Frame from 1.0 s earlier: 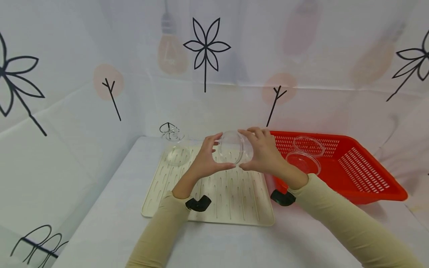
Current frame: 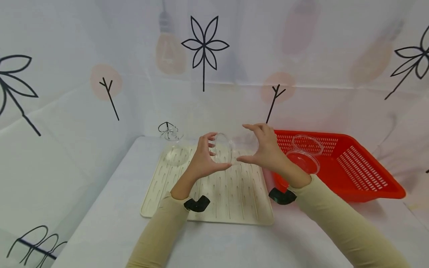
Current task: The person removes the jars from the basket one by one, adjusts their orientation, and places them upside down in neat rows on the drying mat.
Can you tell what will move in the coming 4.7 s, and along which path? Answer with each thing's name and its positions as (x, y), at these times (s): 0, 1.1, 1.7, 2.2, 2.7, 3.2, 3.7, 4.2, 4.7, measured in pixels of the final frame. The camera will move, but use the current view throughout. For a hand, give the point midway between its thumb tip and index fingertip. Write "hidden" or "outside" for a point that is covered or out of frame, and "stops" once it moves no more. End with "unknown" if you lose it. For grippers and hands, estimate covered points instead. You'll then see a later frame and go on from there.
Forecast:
clear plastic jar: (230, 147) (234, 144) (236, 143) (236, 141) (238, 142) (240, 142) (239, 142) (237, 143) (232, 144)
left hand: (230, 149) (224, 149) (224, 148) (225, 150) (227, 154) (228, 156) (214, 166) (196, 177) (178, 189)
right hand: (246, 143) (259, 144) (254, 153) (253, 152) (255, 147) (256, 145) (254, 143) (251, 144) (245, 145)

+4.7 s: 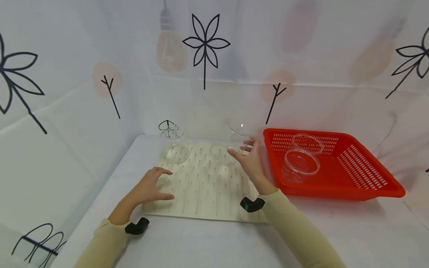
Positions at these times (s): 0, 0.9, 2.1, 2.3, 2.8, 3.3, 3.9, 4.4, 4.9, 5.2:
clear plastic jar: (232, 142) (224, 141) (224, 146) stops
left hand: (178, 186) (163, 201) stops
right hand: (245, 143) (234, 138) (235, 143) (236, 141) (240, 136) (245, 130) (257, 124) (270, 122) (285, 120) (298, 118)

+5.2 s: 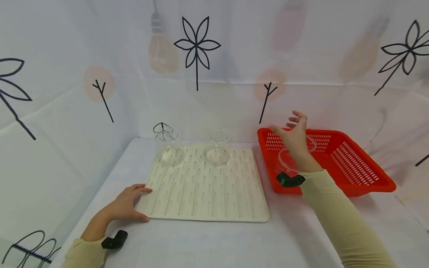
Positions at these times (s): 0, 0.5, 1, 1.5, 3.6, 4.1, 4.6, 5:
clear plastic jar: (296, 152) (296, 152) (296, 152) (296, 152) hidden (305, 141) (308, 134) (308, 130)
right hand: (289, 117) (302, 119) (312, 122) (323, 124) unknown

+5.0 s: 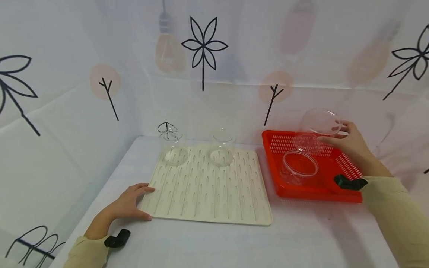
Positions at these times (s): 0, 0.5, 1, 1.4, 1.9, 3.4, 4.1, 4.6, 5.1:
clear plastic jar: (314, 132) (312, 128) (302, 129) (289, 132) (274, 139) (246, 148) (234, 153) (228, 156) (226, 159)
left hand: (158, 205) (159, 205) (158, 205) (158, 205) (160, 202) (197, 167) (217, 159) (224, 158) (230, 158)
right hand: (335, 128) (331, 125) (320, 126) (306, 130) (289, 135) (259, 148) (246, 155) (240, 158) (237, 160)

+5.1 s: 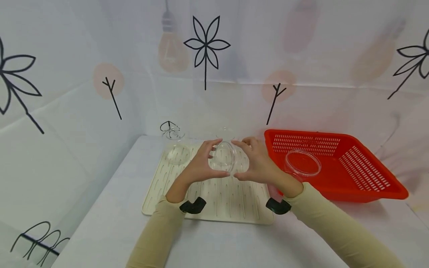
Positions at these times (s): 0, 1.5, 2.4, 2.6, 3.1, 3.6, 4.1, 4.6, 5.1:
clear plastic jar: (228, 158) (234, 150) (235, 146) (235, 145) (235, 147) (234, 147) (234, 146) (232, 149) (225, 153)
left hand: (232, 157) (223, 150) (223, 151) (223, 153) (225, 157) (223, 160) (205, 171) (182, 185) (165, 197)
right hand: (239, 159) (257, 154) (254, 155) (256, 152) (255, 143) (251, 142) (250, 142) (247, 144) (240, 149)

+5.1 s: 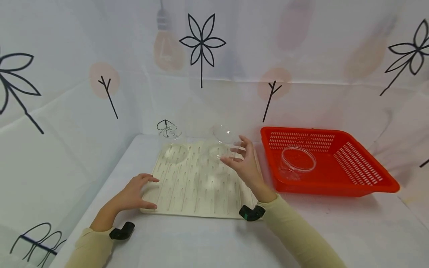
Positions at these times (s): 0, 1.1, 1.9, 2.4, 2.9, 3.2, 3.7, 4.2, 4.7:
clear plastic jar: (222, 150) (186, 164) (169, 172) (167, 175) stops
right hand: (237, 147) (200, 157) (181, 166) (180, 168) (189, 159) (197, 151) (213, 139) (230, 128) (247, 119)

